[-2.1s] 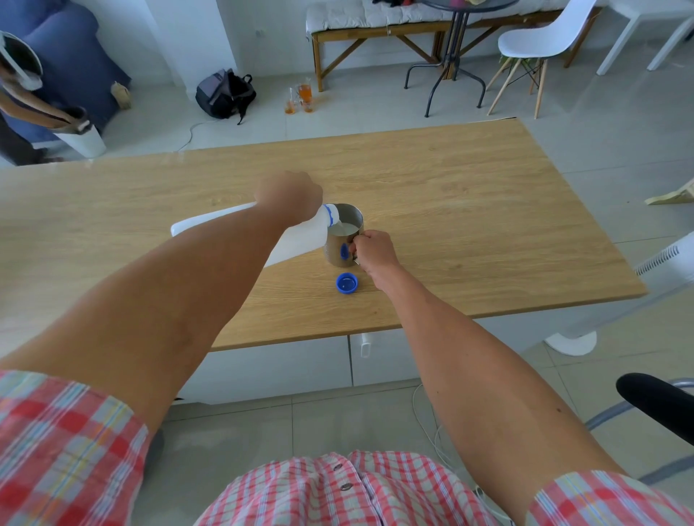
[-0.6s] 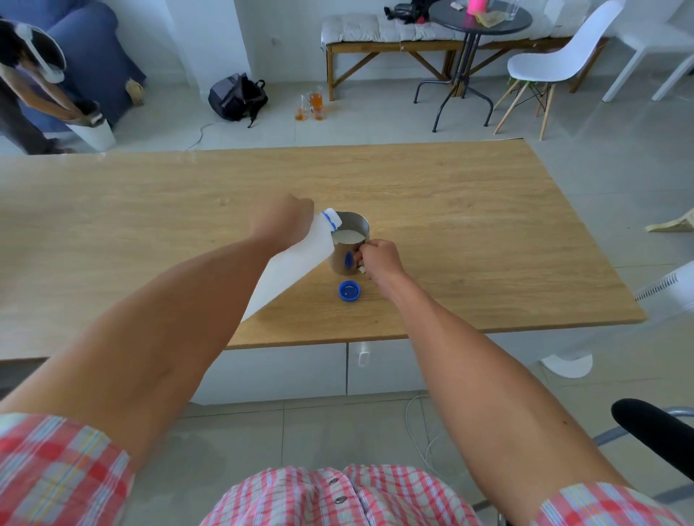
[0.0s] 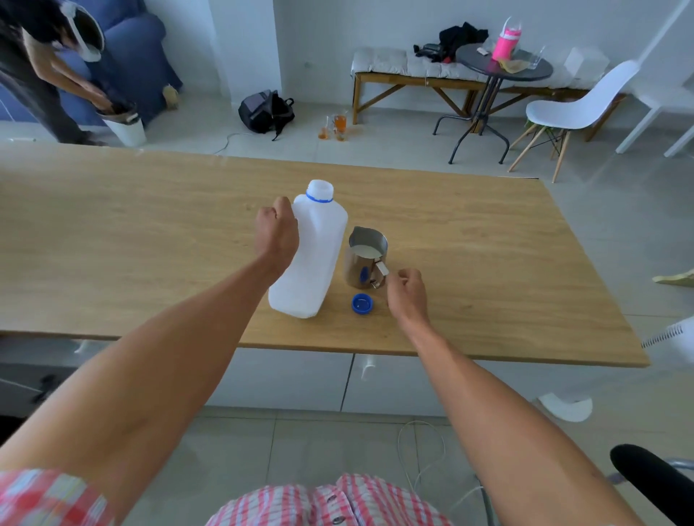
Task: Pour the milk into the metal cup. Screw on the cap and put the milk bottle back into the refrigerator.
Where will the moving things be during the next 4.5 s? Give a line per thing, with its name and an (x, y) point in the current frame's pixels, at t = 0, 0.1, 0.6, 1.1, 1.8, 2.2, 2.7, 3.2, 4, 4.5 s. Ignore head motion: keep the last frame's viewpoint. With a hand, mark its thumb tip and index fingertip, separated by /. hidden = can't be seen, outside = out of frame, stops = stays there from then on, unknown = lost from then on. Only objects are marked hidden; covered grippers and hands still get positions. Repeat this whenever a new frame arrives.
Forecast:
blue bottle cap: (362, 304) (362, 304) (364, 303) (355, 270) (318, 205) (299, 204) (298, 210) (298, 204) (296, 201) (300, 208)
left hand: (285, 209)/(277, 221) (279, 215)/(276, 228) (271, 237)/(275, 252) (269, 237)/(273, 254) (269, 238)/(273, 254) (269, 237)/(271, 252) (268, 239)/(273, 254) (268, 238)/(273, 254) (263, 236)/(279, 251) (272, 235)/(274, 252)
right hand: (389, 275)/(395, 276) (382, 291)/(399, 286) (349, 307)/(365, 299) (344, 282)/(352, 272) (313, 223)/(321, 210) (309, 220)/(284, 196) (278, 200)/(310, 194) (278, 207)/(319, 201) (278, 189)/(311, 206) (286, 190)/(325, 219)

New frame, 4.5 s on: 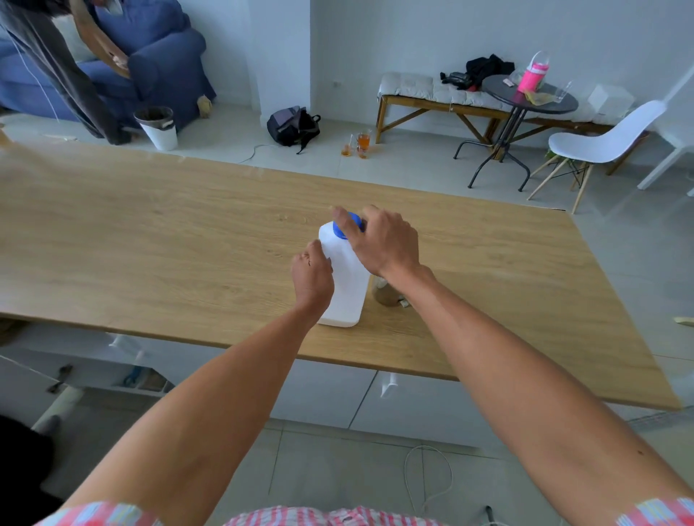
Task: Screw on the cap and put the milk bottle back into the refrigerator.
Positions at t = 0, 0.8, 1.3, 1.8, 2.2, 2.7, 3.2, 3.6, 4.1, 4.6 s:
white plastic milk bottle: (345, 275) (342, 269) (332, 270) (235, 309) outside hidden hidden hidden hidden hidden
blue bottle cap: (347, 226) (345, 216) (325, 217) (195, 251) outside hidden hidden hidden hidden hidden
left hand: (315, 249)/(318, 265) (308, 248)/(308, 265) (304, 242)/(302, 269) (181, 286)/(209, 331) outside unknown
right hand: (337, 208)/(370, 237) (359, 281)/(342, 282) (354, 278)/(336, 292) (261, 306)/(248, 328) (60, 447)/(50, 489) unknown

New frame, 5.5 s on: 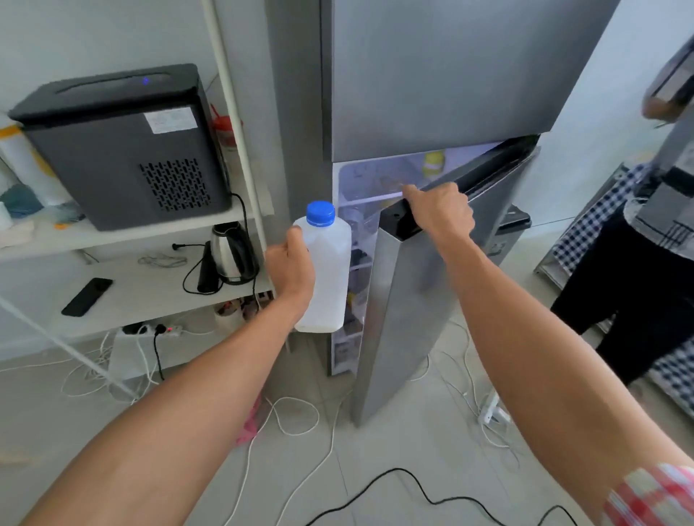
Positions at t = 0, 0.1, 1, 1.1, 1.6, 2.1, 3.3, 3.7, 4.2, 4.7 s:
white plastic milk bottle: (322, 271) (331, 276) (447, 310) (453, 314) (473, 331) (470, 334) hidden hidden hidden hidden
blue bottle cap: (320, 213) (330, 220) (424, 280) (432, 284) (479, 301) (485, 302) hidden hidden hidden hidden
gray lower refrigerator door: (434, 282) (439, 287) (521, 293) (522, 291) (529, 293) (517, 303) (442, 275) (448, 267) (441, 257) (435, 255)
left hand: (297, 231)/(299, 257) (308, 239)/(310, 261) (407, 292)/(427, 294) (418, 292)/(435, 298) (451, 315)/(460, 323) (451, 276)/(458, 287) (349, 201)/(359, 211) (397, 220)/(380, 196) (385, 194)/(361, 175) (380, 192)/(358, 170)
right hand: (412, 185)/(435, 198) (432, 197)/(459, 209) (598, 256)/(604, 269) (597, 255)/(604, 267) (588, 253)/(597, 267) (584, 255)/(589, 265) (438, 210)/(447, 197) (422, 211)/(426, 183) (422, 206)/(412, 170) (419, 205)/(408, 167)

